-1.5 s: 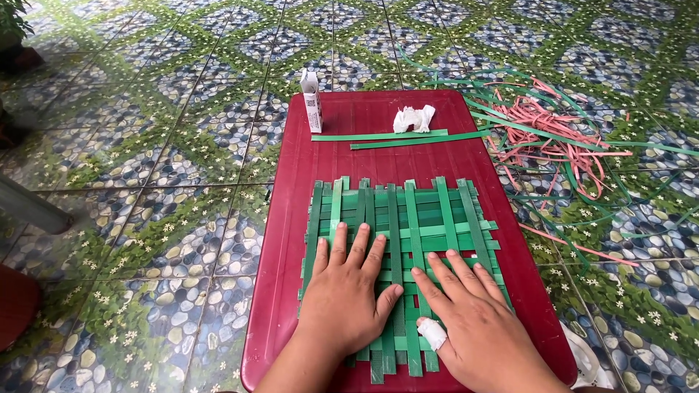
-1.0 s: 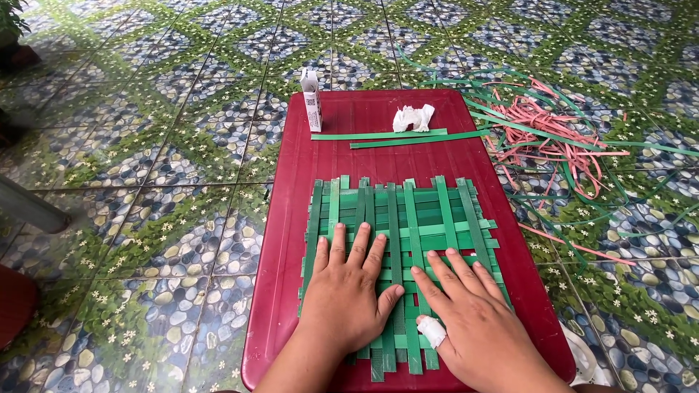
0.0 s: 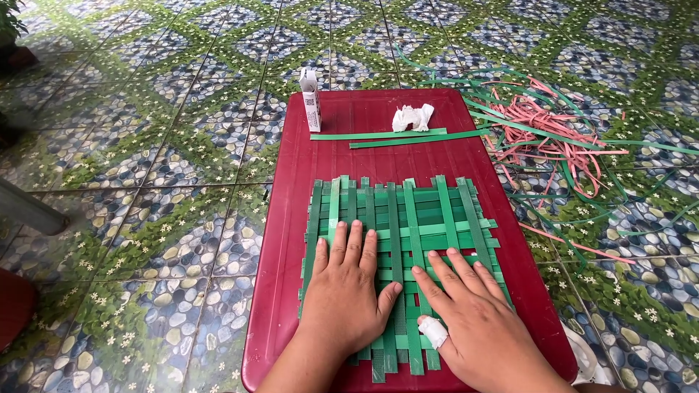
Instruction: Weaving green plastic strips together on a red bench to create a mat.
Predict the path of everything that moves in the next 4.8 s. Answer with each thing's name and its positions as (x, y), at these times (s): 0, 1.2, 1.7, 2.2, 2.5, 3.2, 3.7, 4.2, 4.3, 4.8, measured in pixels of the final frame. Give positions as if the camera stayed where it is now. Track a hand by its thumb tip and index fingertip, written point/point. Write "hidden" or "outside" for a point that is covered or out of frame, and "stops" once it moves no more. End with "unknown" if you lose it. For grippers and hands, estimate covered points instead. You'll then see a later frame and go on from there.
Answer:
left hand: (401, 282)/(373, 230) (395, 281)/(385, 235) (396, 279)/(385, 239) (398, 279)/(383, 239) (400, 278)/(383, 244) (408, 282)/(383, 244) (406, 276)/(384, 234) (404, 238)/(381, 205) (404, 239)/(382, 208) (400, 233)/(381, 199)
right hand: (423, 318)/(414, 270) (420, 283)/(427, 236) (418, 282)/(429, 238) (425, 280)/(430, 236) (426, 280)/(429, 242) (434, 285)/(429, 242) (440, 268)/(433, 227) (410, 236)/(419, 200) stops

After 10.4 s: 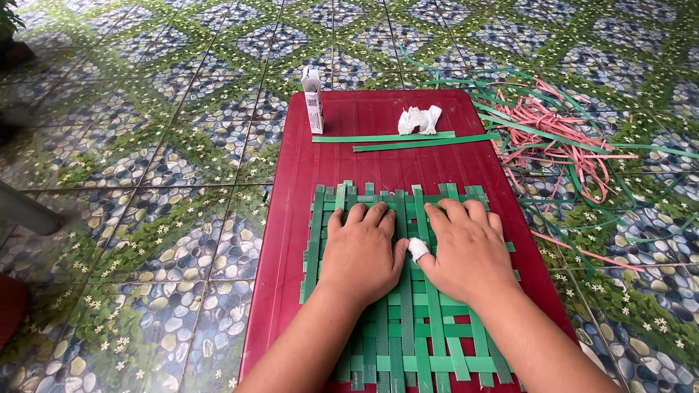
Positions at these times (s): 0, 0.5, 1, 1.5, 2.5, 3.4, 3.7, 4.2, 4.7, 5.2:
left hand: (404, 239)/(392, 216) (404, 240)/(390, 214) (404, 239)/(390, 211) (404, 264)/(390, 246) (386, 241)/(371, 215) (308, 215)/(303, 197) (306, 216)/(302, 197) (300, 248)/(295, 229) (300, 244)/(299, 224) (302, 244)/(302, 226)
right hand: (428, 254)/(430, 209) (427, 254)/(431, 219) (428, 254)/(432, 216) (437, 249)/(438, 220) (441, 240)/(437, 217) (518, 198)/(504, 188) (514, 202)/(503, 187) (528, 231)/(510, 224) (527, 247)/(503, 239) (508, 245)/(502, 241)

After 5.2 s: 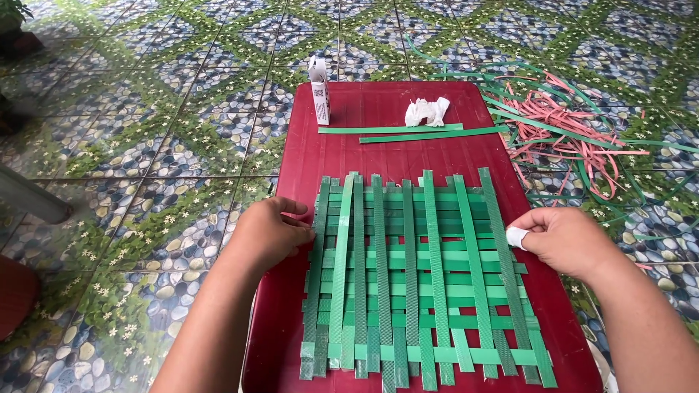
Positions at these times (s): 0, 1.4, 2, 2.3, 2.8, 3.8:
left hand: (308, 234)/(308, 217) (304, 215)/(307, 204) (303, 219)/(307, 206) (304, 217)/(306, 210) (302, 223)/(308, 208) (305, 217)/(308, 209)

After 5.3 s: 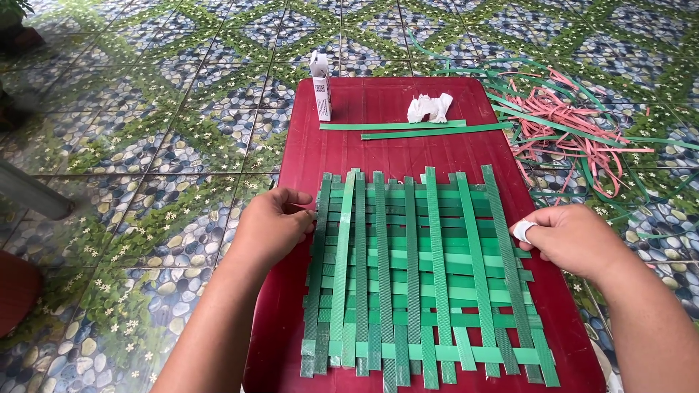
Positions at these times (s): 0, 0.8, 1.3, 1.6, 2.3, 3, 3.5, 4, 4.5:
left hand: (307, 213)/(312, 207) (307, 209)/(313, 199) (310, 210)/(315, 200) (308, 209)/(313, 201) (302, 211)/(311, 203) (293, 218)/(306, 210) (301, 213)/(308, 208) stops
right hand: (528, 233)/(518, 250) (523, 228)/(507, 225) (523, 231)/(507, 221) (526, 228)/(510, 222) (525, 232)/(513, 240) (534, 237)/(527, 254) stops

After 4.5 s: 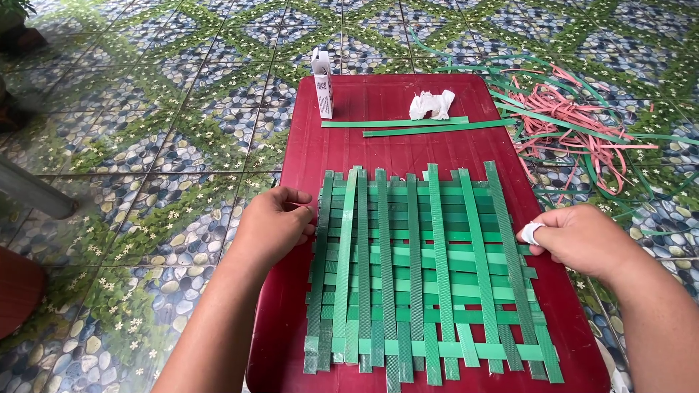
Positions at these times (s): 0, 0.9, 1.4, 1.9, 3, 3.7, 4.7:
left hand: (304, 209)/(310, 206) (303, 219)/(310, 216) (304, 218)/(310, 215) (306, 218)/(311, 214) (304, 247)/(306, 227) (300, 254)/(307, 231) (298, 279)/(301, 258)
right hand: (533, 233)/(527, 254) (542, 240)/(531, 254) (540, 242)/(526, 255) (543, 242)/(522, 255) (550, 283)/(529, 274) (549, 285)/(531, 270) (567, 309)/(542, 306)

